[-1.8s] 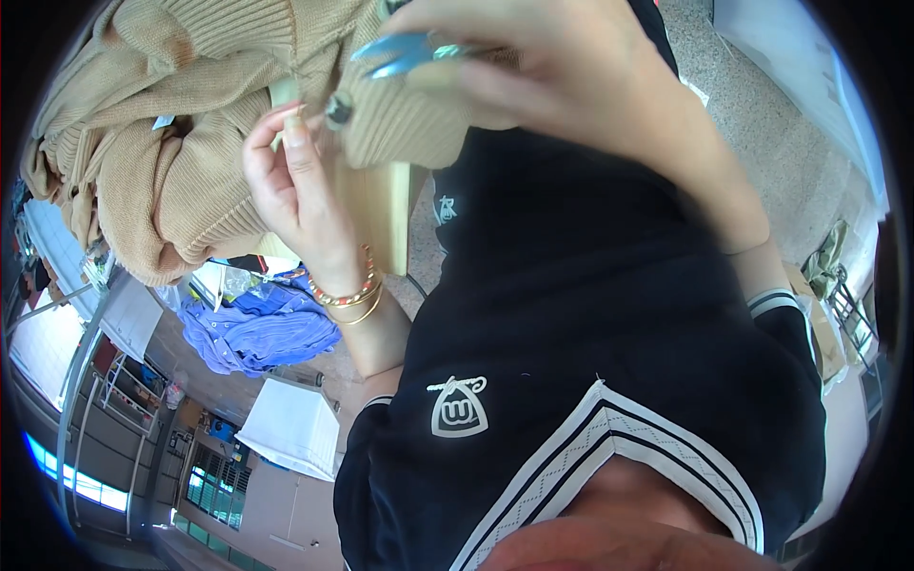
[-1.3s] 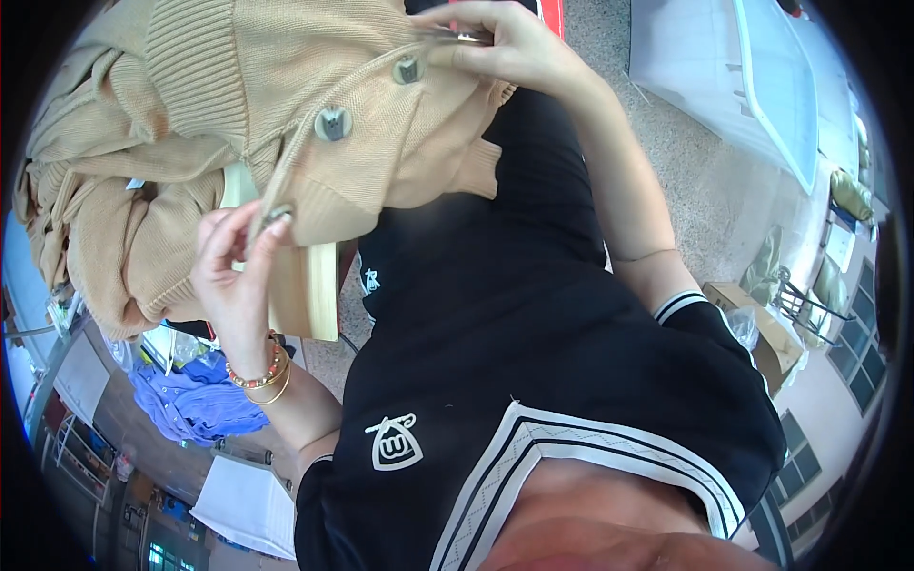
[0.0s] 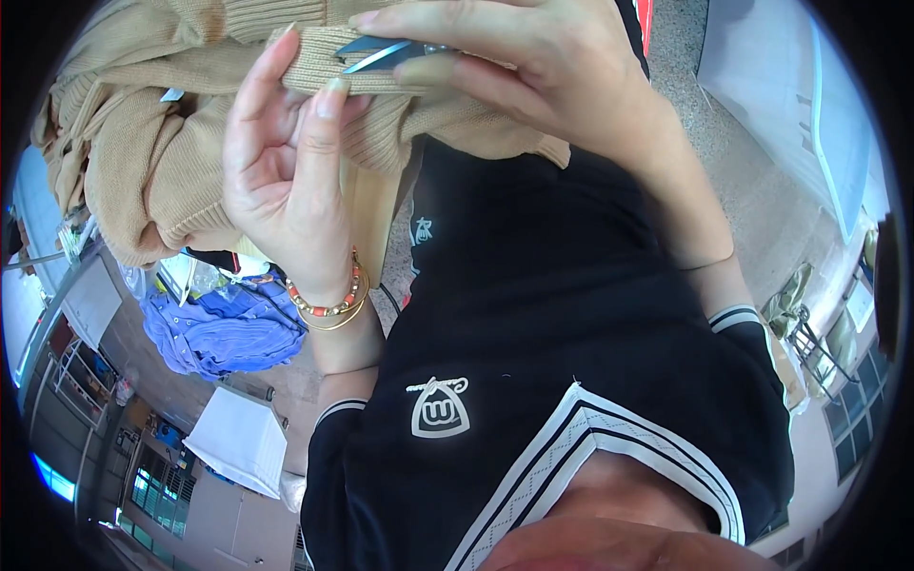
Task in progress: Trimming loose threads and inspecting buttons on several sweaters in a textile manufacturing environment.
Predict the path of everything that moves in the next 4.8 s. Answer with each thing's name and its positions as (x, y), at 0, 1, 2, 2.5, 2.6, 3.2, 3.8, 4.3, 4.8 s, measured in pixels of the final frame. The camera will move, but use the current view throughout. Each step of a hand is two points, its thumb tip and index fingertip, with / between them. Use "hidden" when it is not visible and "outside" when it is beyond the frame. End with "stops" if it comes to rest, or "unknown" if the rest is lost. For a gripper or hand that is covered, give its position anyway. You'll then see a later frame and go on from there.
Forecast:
metal thread snips: (393, 54) (577, 26) (448, 54) (543, 61) (558, 63) (632, 82) hidden hidden hidden
tan knit buttoned cardigan: (371, 79) (409, 69) (395, 59) (433, 45) (438, 40) (448, 22) (434, 4) (464, 1) (534, 5)
left hand: (330, 88)/(281, 39) (296, 102)/(247, 75) (410, 84)/(394, 38) (407, 81)/(387, 38) (406, 84)/(387, 40) (554, 122)/(553, 111) (534, 54)/(563, 88) (552, 69)/(567, 82) (570, 60)/(603, 84)
right hand: (442, 75)/(379, 13) (493, 24)/outside (476, 64)/(466, 41) (539, 22)/outside (574, 31)/outside (594, 77)/(601, 38) (599, 30)/(593, 41) (623, 53)/(612, 58) (682, 98)/(692, 74)

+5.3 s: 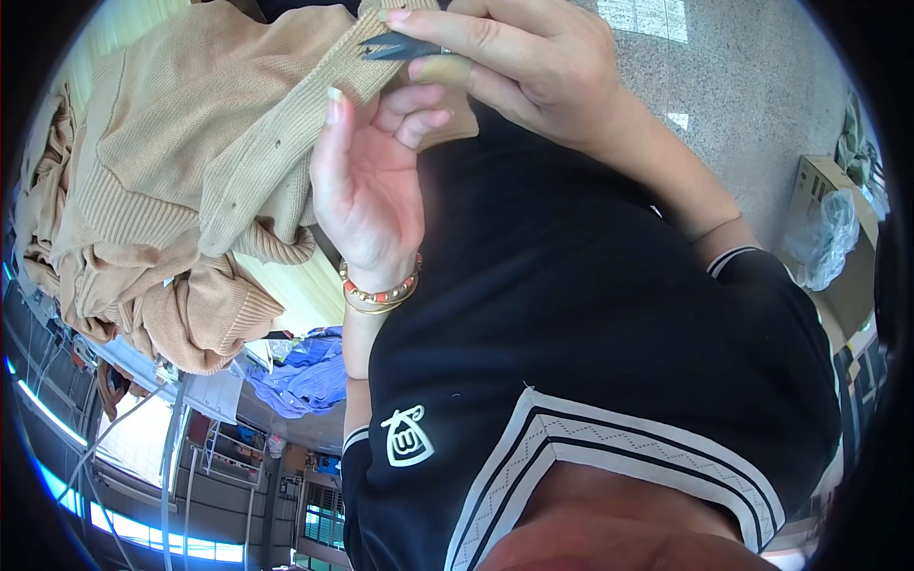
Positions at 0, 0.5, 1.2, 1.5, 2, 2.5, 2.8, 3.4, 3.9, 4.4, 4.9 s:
metal thread snips: (403, 49) (403, 49) outside (467, 0) (437, 27) outside outside outside outside (322, 128) (324, 123)
tan knit buttoned cardigan: (228, 128) (229, 129) (245, 121) (248, 119) (270, 143) (229, 149) (228, 161) (211, 183) (217, 177) stops
left hand: (308, 105)/(375, 53) (323, 101)/(384, 55) (262, 179)/(276, 105) (248, 205)/(257, 128) (333, 277)/(343, 188) (163, 306)/(160, 244) (219, 277)/(217, 215) (283, 156)/(306, 139) (278, 165)/(294, 153) (291, 163)/(289, 141) (302, 157)/(294, 132)
right hand: (424, 52)/(390, 10) (428, 53)/(397, 25) outside (461, 9)/outside (433, 36)/(460, 61) (304, 30)/(342, 53) (322, 20)/(366, 45) (350, 22)/(378, 48) (387, 17)/(400, 25) (353, 132)/(297, 97) (352, 115)/(310, 110)

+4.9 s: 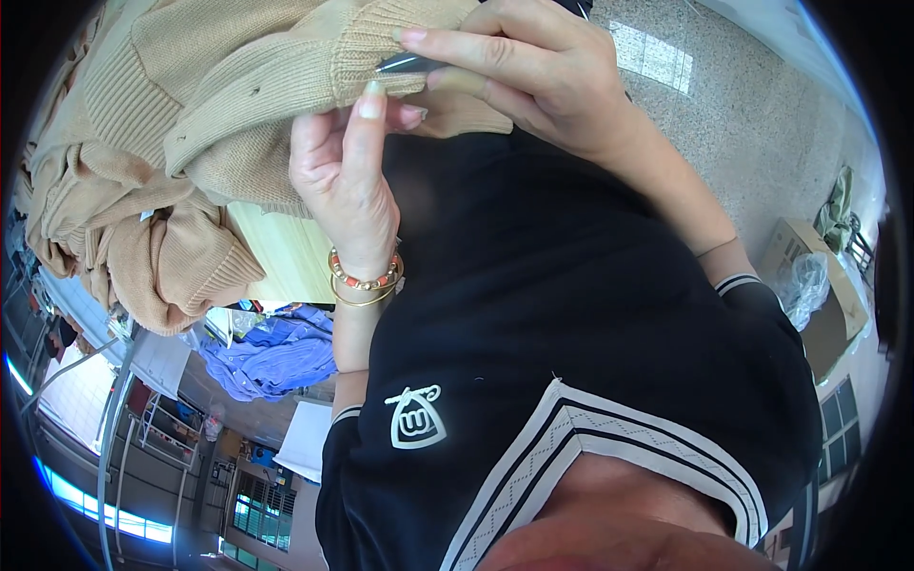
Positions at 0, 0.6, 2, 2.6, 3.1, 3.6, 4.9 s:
metal thread snips: (411, 63) (403, 48) (292, 89) (287, 84) (386, 41) (814, 274) hidden
tan knit buttoned cardigan: (264, 93) (254, 107) (238, 108) (233, 103) (280, 76) (421, 37) (609, 167)
left hand: (363, 95)/(361, 68) (391, 119)/(375, 98) (250, 120)/(269, 121) (248, 122)/(265, 125) (276, 182)/(184, 112) (542, 193)/(608, 89) (808, 427)/(845, 402)
right hand: (435, 68)/(414, 41) (417, 75)/(374, 7) (322, 85)/(293, 58) (323, 79)/(292, 52) (365, 74)/(371, 26) (711, 362)/(700, 320) unknown

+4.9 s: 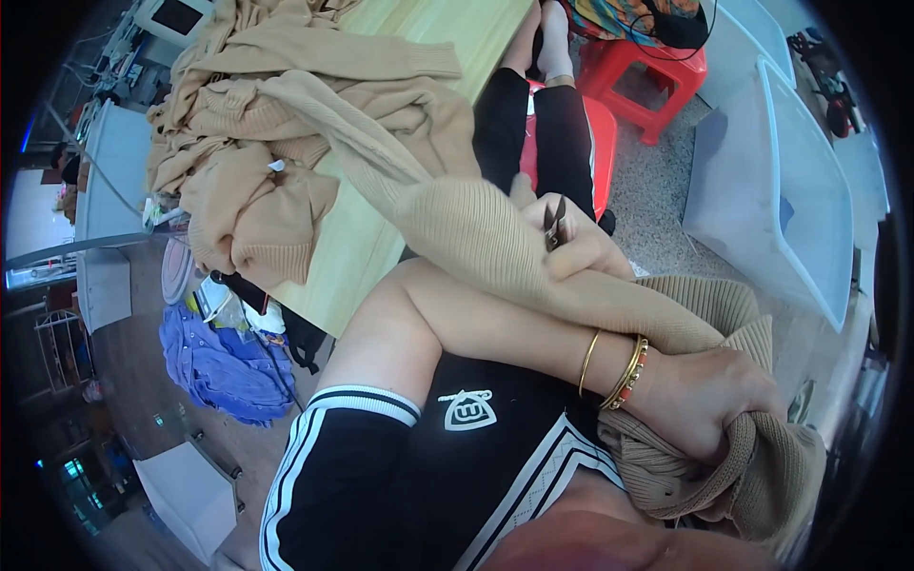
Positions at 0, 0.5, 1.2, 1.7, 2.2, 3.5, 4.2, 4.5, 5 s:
metal thread snips: hidden hidden (678, 262) (650, 252) (648, 238) (667, 258) (591, 210) (499, 220) (490, 209)
tan knit buttoned cardigan: (586, 293) (681, 311) (492, 7) hidden hidden hidden hidden hidden hidden
tan knit buttoned cardigan: (264, 100) (264, 100) (264, 100) (264, 100) (285, 92) (392, 58) (415, 158) (412, 155) (411, 172)
left hand: (727, 471)/(758, 440) (659, 274)/(690, 197) outside outside (242, 93)/(229, 74) outside (388, 150)/(379, 135) (405, 163)/(386, 146) (388, 161)/(394, 147)

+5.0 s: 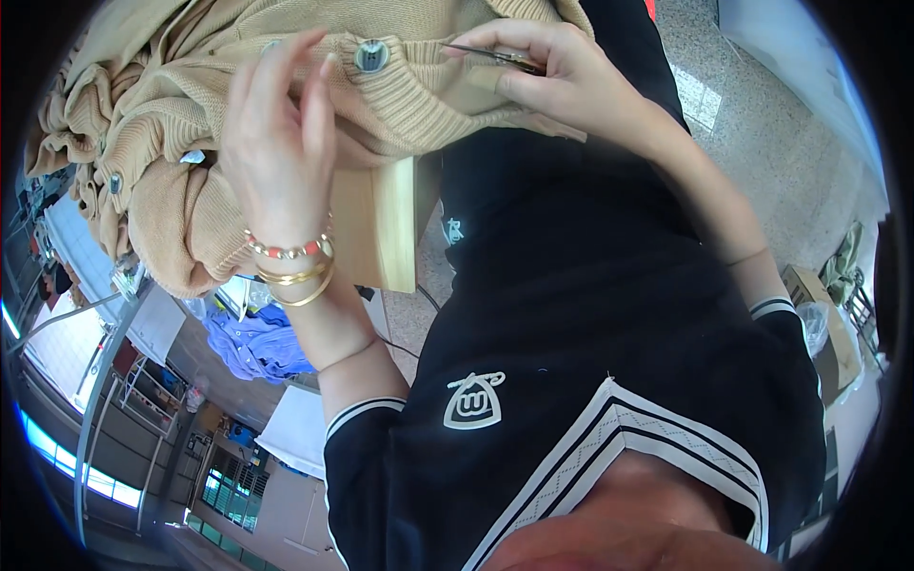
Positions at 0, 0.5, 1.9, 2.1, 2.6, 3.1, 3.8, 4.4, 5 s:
metal thread snips: (503, 59) (458, 32) (414, 57) (418, 63) (408, 74) (381, 93) (369, 102) (369, 105) (376, 98)
tan knit buttoned cardigan: (343, 79) (331, 92) (316, 123) (324, 121) (293, 112) (291, 118) (281, 123) (280, 124) (284, 114)
left hand: (311, 65)/(308, 42) (333, 53)/(358, 31) (340, 86)/(343, 60) (336, 90)/(341, 70) (361, 107)/(353, 99) (361, 114)/(350, 107) (349, 110)/(341, 105) (348, 103)/(343, 101) (342, 106)/(340, 101)
right hand: (494, 81)/(454, 57) (429, 69)/(412, 40) (410, 83)/(379, 74) (422, 88)/(393, 73) (420, 103)/(395, 58) (420, 76)/(351, 59) (420, 76)/(364, 56) (417, 86)/(414, 65) (428, 71)/(399, 55)

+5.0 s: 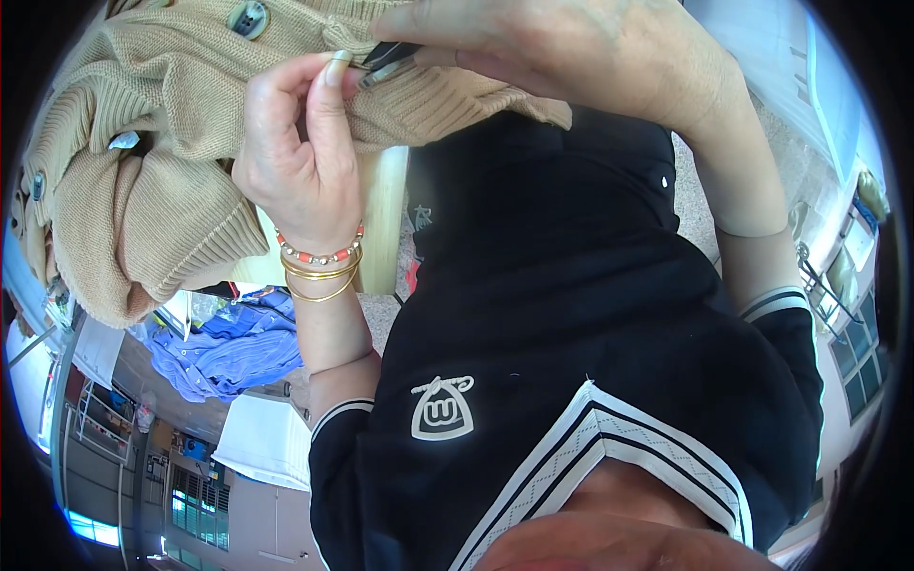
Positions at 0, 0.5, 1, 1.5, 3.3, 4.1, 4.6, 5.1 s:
metal thread snips: (391, 54) (385, 62) (385, 63) (394, 50) (682, 0) outside (500, 11) (506, 46)
tan knit buttoned cardigan: (264, 64) (263, 71) (264, 71) (264, 65) (347, 33) (349, 32) (347, 11) (338, 18)
left hand: (328, 66)/(326, 59) (326, 66)/(324, 59) (325, 66)/(324, 59) (320, 66)/(319, 59) (346, 131)/(343, 107) (430, 45)/(422, 33) (442, 61)/(429, 51) (425, 56)/(409, 49)
right hand: (469, 31)/(432, 6) (460, 35)/(446, 15) (455, 45)/(442, 26) (471, 36)/(463, 12) (642, 12)/outside (598, 7)/outside (509, 32)/(486, 5) (521, 64)/(483, 19)

